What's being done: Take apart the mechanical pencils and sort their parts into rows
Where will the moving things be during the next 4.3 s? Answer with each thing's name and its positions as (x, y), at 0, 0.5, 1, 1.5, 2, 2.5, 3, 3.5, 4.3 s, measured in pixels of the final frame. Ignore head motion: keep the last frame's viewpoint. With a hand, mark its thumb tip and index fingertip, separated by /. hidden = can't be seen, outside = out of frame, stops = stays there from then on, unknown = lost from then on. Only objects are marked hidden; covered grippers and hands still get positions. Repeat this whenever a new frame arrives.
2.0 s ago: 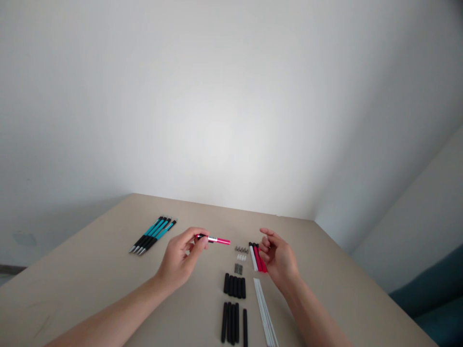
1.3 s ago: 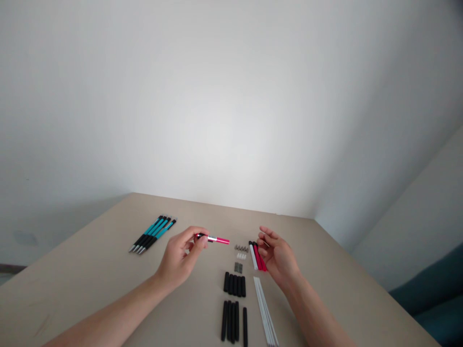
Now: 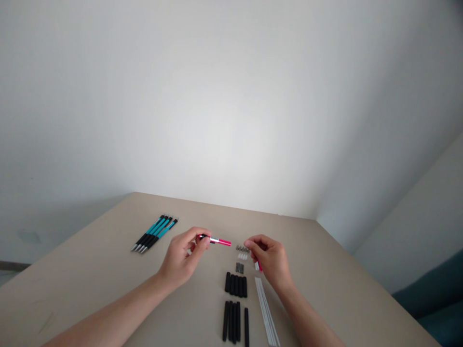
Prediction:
pink pen barrel with black clip: (216, 241) (215, 241) (215, 241) (216, 243) (216, 243) (216, 243) (216, 243) (222, 246) (222, 251)
right hand: (246, 241)/(246, 247) (242, 248)/(237, 242) (241, 257)/(228, 239) (240, 256)/(229, 239) (241, 255)/(230, 239) (242, 256)/(231, 240) (248, 247)/(236, 235) (233, 250)/(228, 252) (227, 256)/(224, 256)

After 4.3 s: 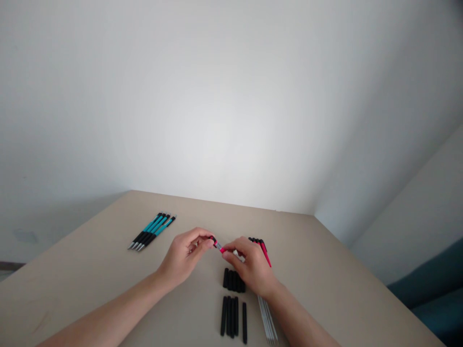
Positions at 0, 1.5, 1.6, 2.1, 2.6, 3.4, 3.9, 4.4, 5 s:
pink pen barrel with black clip: (220, 248) (274, 251) (274, 251) (271, 253) stops
turquoise pen: (158, 233) (158, 233) (158, 233) (158, 233) (158, 233) (170, 222) (172, 235) (223, 254) (229, 243)
black rubber grip sleeve: (148, 242) (148, 242) (148, 242) (148, 242) (148, 242) hidden hidden hidden (217, 241)
left hand: (212, 240)/(213, 241) (211, 244)/(216, 235) (211, 244)/(216, 235) (209, 242)/(213, 235) (196, 239)/(203, 236) (177, 236)/(179, 222) (168, 235)/(178, 224) (212, 250)/(225, 242) (212, 243)/(212, 245)
right hand: (225, 253)/(222, 253) (276, 244)/(275, 248) (276, 246)/(274, 248) (272, 247)/(271, 249) (270, 235)/(267, 242) (261, 234)/(258, 241) (257, 234)/(254, 240) (229, 256)/(225, 245) (248, 238)/(249, 253)

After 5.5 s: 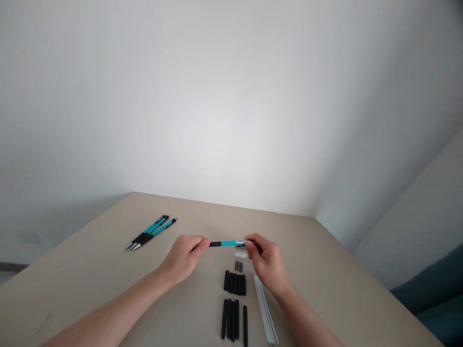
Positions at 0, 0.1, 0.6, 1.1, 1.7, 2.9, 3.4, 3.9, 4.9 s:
turquoise pen: (226, 244) (225, 243) (206, 249) (212, 261) (211, 260) (207, 250) stops
black rubber grip sleeve: (215, 244) (213, 244) (202, 234) (222, 261) (222, 258) (213, 248) stops
silver cone pen tip: (204, 235) (203, 233) (201, 225) (214, 240) (230, 258) (232, 242) hidden hidden hidden
left hand: (209, 239)/(195, 258) (208, 234)/(194, 258) (209, 238)/(216, 239) (220, 264)/(223, 263) (218, 260)/(221, 265) (210, 248)/(220, 248) stops
right hand: (246, 241)/(243, 249) (246, 243)/(242, 247) (230, 253)/(229, 251) (229, 258)/(232, 273) (232, 256)/(230, 263) (236, 241)/(229, 242) (234, 250)/(223, 251) (233, 249)/(222, 252) (237, 255)/(224, 255)

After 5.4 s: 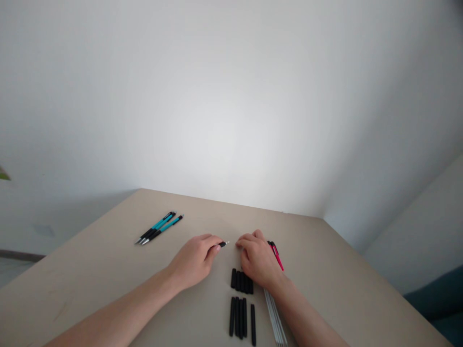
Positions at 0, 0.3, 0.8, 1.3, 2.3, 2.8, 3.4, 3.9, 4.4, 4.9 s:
turquoise pen: (218, 246) (218, 246) (218, 246) (215, 259) (217, 256) (217, 254) (217, 256) (210, 244) (215, 255) (217, 268)
black rubber grip sleeve: (222, 244) (222, 244) (222, 244) (223, 256) (232, 255) (237, 251) (242, 255) (245, 245) (247, 251) (230, 275)
thin black pen tube: hidden hidden hidden hidden hidden hidden (229, 255) (223, 239) (229, 252) (233, 268)
left hand: (219, 245)/(226, 247) (219, 245)/(226, 246) (219, 245)/(226, 247) (226, 260)/(226, 265) (226, 257)/(225, 266) (227, 255)/(227, 264) (227, 256)/(214, 268) (223, 244)/(210, 255) (226, 257)/(221, 264) (226, 278)/(216, 279)
right hand: (246, 250)/(235, 249) (246, 249)/(235, 248) (246, 249)/(235, 249) (230, 256)/(228, 261) (235, 253)/(232, 259) (235, 253)/(230, 254) (238, 251)/(233, 260) (246, 248)/(242, 242) (238, 256)/(234, 247) (239, 270)/(225, 265)

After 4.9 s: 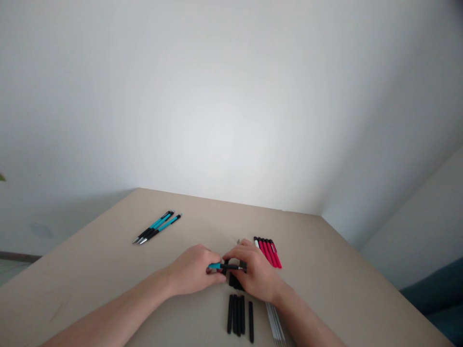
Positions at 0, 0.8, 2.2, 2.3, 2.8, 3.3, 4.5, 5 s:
turquoise pen: (215, 267) (217, 271) (217, 261) (218, 257) (217, 258) (218, 256) (214, 255) (213, 253)
thin black pen tube: (231, 267) (232, 271) (229, 260) (231, 256) (230, 258) (231, 255) (236, 245) (241, 243)
left hand: (224, 277)/(214, 278) (224, 283)/(219, 282) (227, 264)/(226, 262) (227, 260)/(224, 262) (225, 260)/(225, 265) (225, 258)/(224, 262) (225, 251)/(221, 263) (222, 251)/(220, 261)
right hand: (237, 269)/(223, 264) (246, 263)/(224, 261) (235, 252)/(238, 272) (236, 250)/(238, 267) (233, 253)/(236, 268) (236, 250)/(232, 259) (244, 246)/(237, 246) (247, 243)/(242, 241)

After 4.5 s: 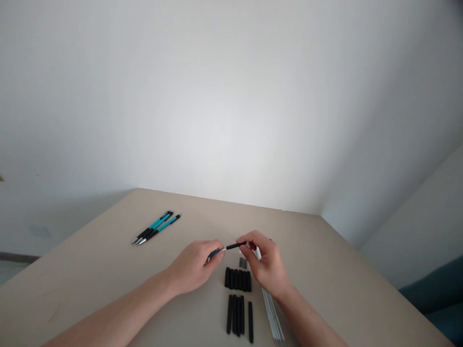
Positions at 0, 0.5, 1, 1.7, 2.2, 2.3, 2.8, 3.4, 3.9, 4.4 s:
turquoise pen: (213, 254) (213, 253) (211, 254) (210, 252) (207, 248) (207, 248) (208, 248) (204, 244) (204, 246) (207, 249)
thin black pen tube: (236, 245) (241, 243) (242, 241) (238, 245) (222, 289) (221, 297) (221, 313) (223, 282) (235, 251) (226, 259)
left hand: (224, 251)/(221, 263) (221, 250)/(219, 261) (222, 250)/(218, 263) (221, 248)/(217, 260) (218, 242)/(217, 253) (219, 242)/(217, 252) (219, 243)/(218, 252) (216, 238)/(216, 248) (219, 239)/(219, 252) (225, 245)/(228, 261)
right hand: (244, 246)/(237, 246) (246, 243)/(241, 241) (247, 241)/(243, 239) (246, 243)/(242, 243) (232, 274)/(226, 281) (231, 280)/(224, 288) (229, 292)/(221, 302) (233, 270)/(228, 276) (240, 252)/(236, 258) (234, 271)/(236, 253)

